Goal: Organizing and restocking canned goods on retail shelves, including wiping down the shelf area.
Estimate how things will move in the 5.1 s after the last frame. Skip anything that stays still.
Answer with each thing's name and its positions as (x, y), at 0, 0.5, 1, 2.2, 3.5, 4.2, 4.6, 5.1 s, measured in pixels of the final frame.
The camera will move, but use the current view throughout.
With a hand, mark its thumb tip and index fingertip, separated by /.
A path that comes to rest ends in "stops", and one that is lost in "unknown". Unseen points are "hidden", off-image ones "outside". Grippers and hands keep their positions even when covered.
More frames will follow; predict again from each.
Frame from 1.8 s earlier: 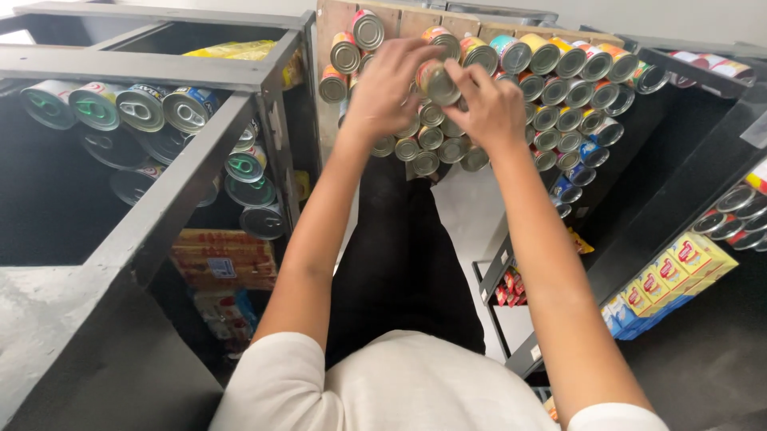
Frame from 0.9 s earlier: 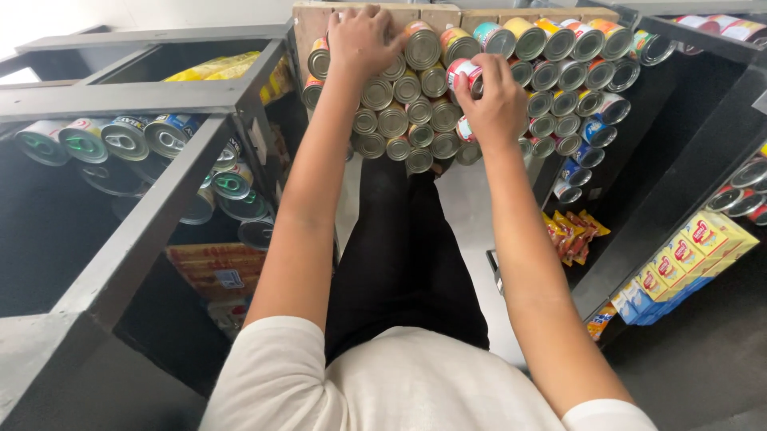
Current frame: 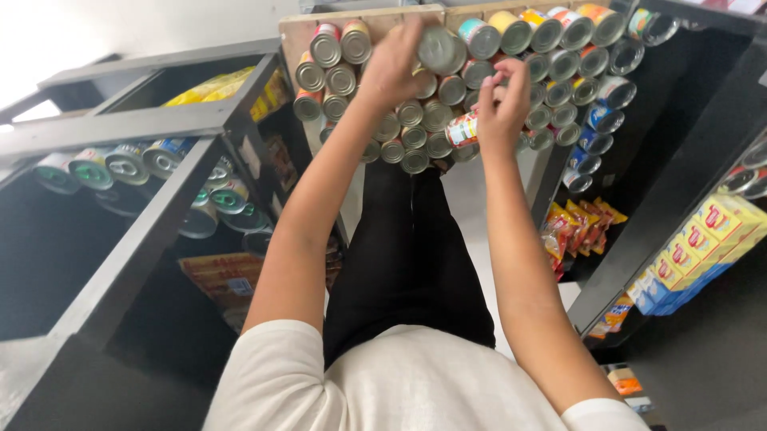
small red and white can: (439, 49) (434, 16) (436, 22) (426, 31) (452, 16) hidden hidden hidden
small can with colorful red and white label: (464, 129) (490, 135) (498, 127) (471, 72) (469, 48) hidden hidden hidden
left hand: (425, 75)/(435, 21) (434, 34)/outside (438, 5)/outside (425, 19)/(428, 2) (435, 43)/(426, 27) (394, 161)/(391, 162) (392, 138)/(394, 128) (388, 121)/(388, 113)
right hand: (488, 81)/(497, 64) (518, 94)/(525, 80) (521, 97)/(524, 89) (456, 84)/(465, 56) (507, 133)/(530, 113) (469, 175)/(470, 163) (446, 165)/(439, 153) (436, 154)/(435, 151)

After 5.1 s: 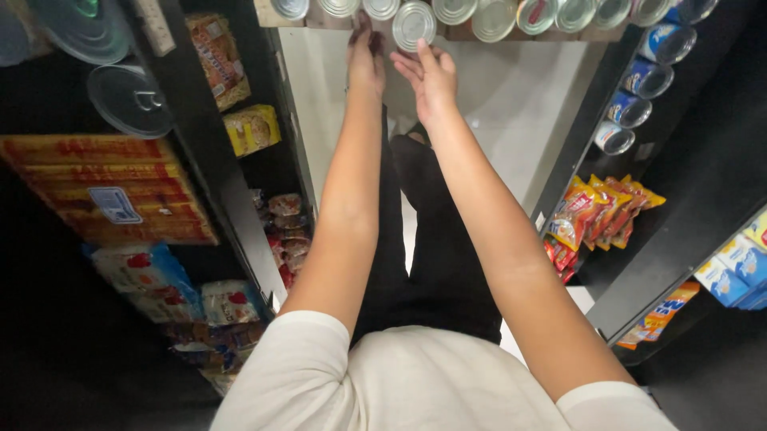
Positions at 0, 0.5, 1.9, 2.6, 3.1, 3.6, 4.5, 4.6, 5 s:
left hand: (364, 27)/(367, 18) (371, 27)/(372, 16) (494, 96)/(493, 92) (653, 61)/(631, 50) outside outside outside outside outside

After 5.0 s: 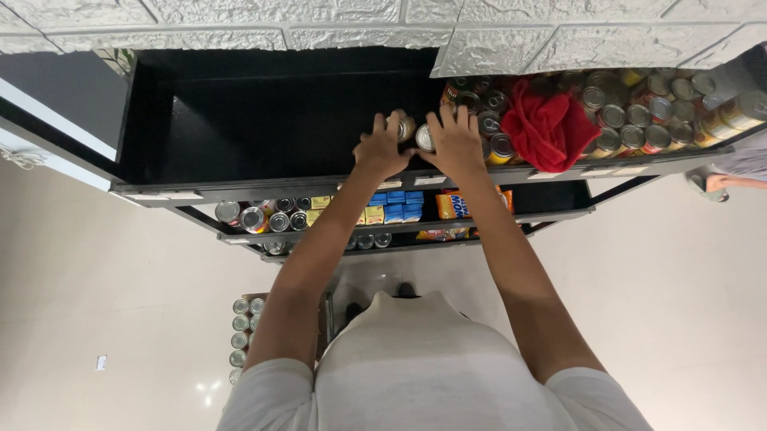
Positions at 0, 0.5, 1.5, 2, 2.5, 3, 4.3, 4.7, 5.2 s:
slim yellow-orange can: (404, 126) (403, 130) (397, 133) (395, 133) (391, 130) (399, 127) (415, 144) (451, 126) (494, 194)
red and white pull-tab can: (425, 138) (431, 140) (423, 143) (419, 143) (413, 149) (425, 141) (430, 155) (481, 158) (534, 235)
left hand: (412, 151)/(395, 113) (400, 156)/(401, 112) (395, 158)/(398, 116) (397, 157)/(398, 120) (392, 149)/(377, 114) (390, 148)/(391, 113) (406, 159)/(419, 130) (435, 147)/(452, 113) (491, 208)/(491, 175)
right hand: (422, 150)/(433, 116) (426, 153)/(440, 124) (418, 159)/(422, 127) (422, 155)/(413, 125) (414, 162)/(405, 136) (431, 155)/(427, 128) (428, 167)/(433, 135) (476, 178)/(494, 141) (521, 248)/(552, 220)

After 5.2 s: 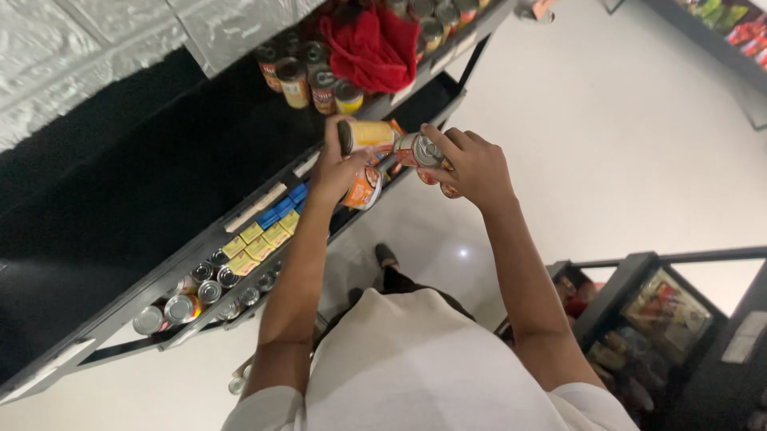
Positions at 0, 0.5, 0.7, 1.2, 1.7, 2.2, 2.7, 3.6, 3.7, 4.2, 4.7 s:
slim yellow-orange can: (367, 135) (327, 235) (318, 264) (371, 397) outside outside outside stops
short wide orange can: (363, 188) (336, 265) (339, 287) (396, 389) (390, 414) outside (360, 424) (327, 373) (313, 373) (273, 386) (277, 396)
red and white pull-tab can: (419, 150) (363, 218) (355, 238) (369, 323) (345, 394) (325, 430) (316, 428) (267, 403) (262, 397) (251, 386) (261, 407)
small red-orange can: (429, 175) (384, 231) (379, 245) (390, 309) (364, 369) (345, 405) (335, 404) (283, 377) (278, 371) (269, 363) hidden
small red-orange can: (451, 188) (406, 234) (400, 243) (400, 305) (368, 377) (341, 421) (328, 422) (271, 392) (265, 384) (256, 377) hidden
left hand: (372, 150)/(352, 120) (326, 245)/(318, 241) (318, 270)/(310, 269) (367, 395)/(372, 389) outside outside outside (320, 405)/(325, 387) (307, 405)/(317, 387) (257, 414)/(274, 409) (294, 399)/(295, 403)
right hand: (417, 168)/(424, 127) (370, 231)/(358, 201) (364, 249)/(341, 227) (382, 332)/(351, 327) (359, 404)/(327, 410) outside outside (271, 408)/(244, 428) (266, 400)/(239, 420) (255, 390)/(227, 406) (267, 401)/outside

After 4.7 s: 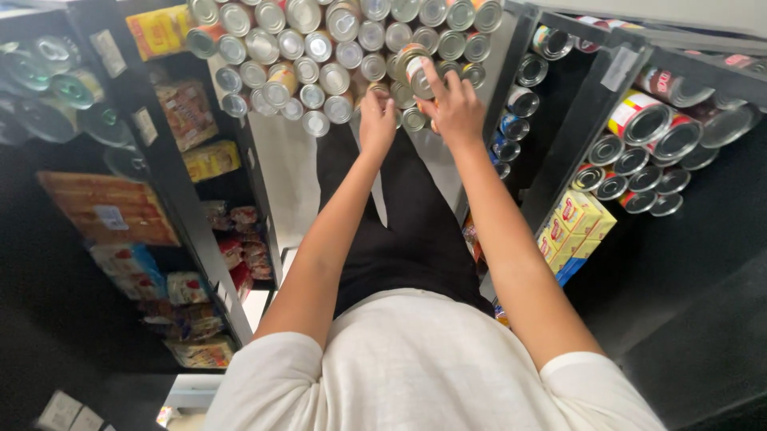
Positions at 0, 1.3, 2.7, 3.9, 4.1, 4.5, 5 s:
small red-orange can: hidden (340, 141) (332, 114) hidden hidden hidden hidden
left hand: (390, 104)/(384, 96) (310, 96)/(314, 67) (327, 127)/(322, 104) (319, 163)/(318, 152) (373, 230)/(378, 224) (458, 367)/(470, 374) outside
right hand: (423, 100)/(424, 61) (348, 120)/(346, 108) (338, 109)/(338, 99) (365, 209)/(365, 191) (402, 268)/(401, 252) (470, 400)/(471, 385) outside

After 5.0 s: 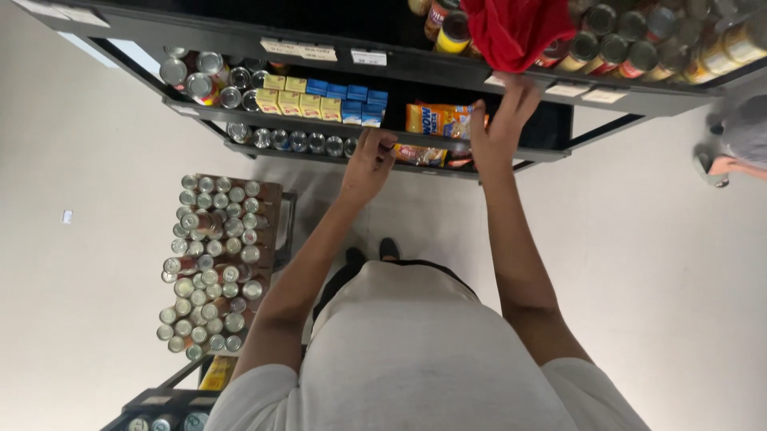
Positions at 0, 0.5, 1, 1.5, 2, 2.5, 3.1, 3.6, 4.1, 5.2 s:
red cloth: (518, 30) (504, 45) (457, 151) (377, 158) (321, 172) (294, 201) (281, 212) (300, 217) (348, 177) (406, 238)
left hand: (391, 153)/(393, 138) (445, 124)/(439, 109) (409, 114)/(400, 88) (354, 135)/(352, 125) (269, 175)/(237, 172) (226, 212)/(216, 195) (215, 201)/(210, 202) (290, 217)/(263, 195) (333, 211)/(317, 187) (397, 235)/(393, 203)
right hand: (476, 107)/(491, 74) (502, 83)/(520, 77) (526, 118)/(523, 114) (421, 148)/(409, 146) (371, 154)/(371, 122) (344, 160)/(335, 146) (328, 178)/(333, 167) (301, 225)/(295, 186) (352, 164)/(371, 129) (411, 229)/(418, 207)

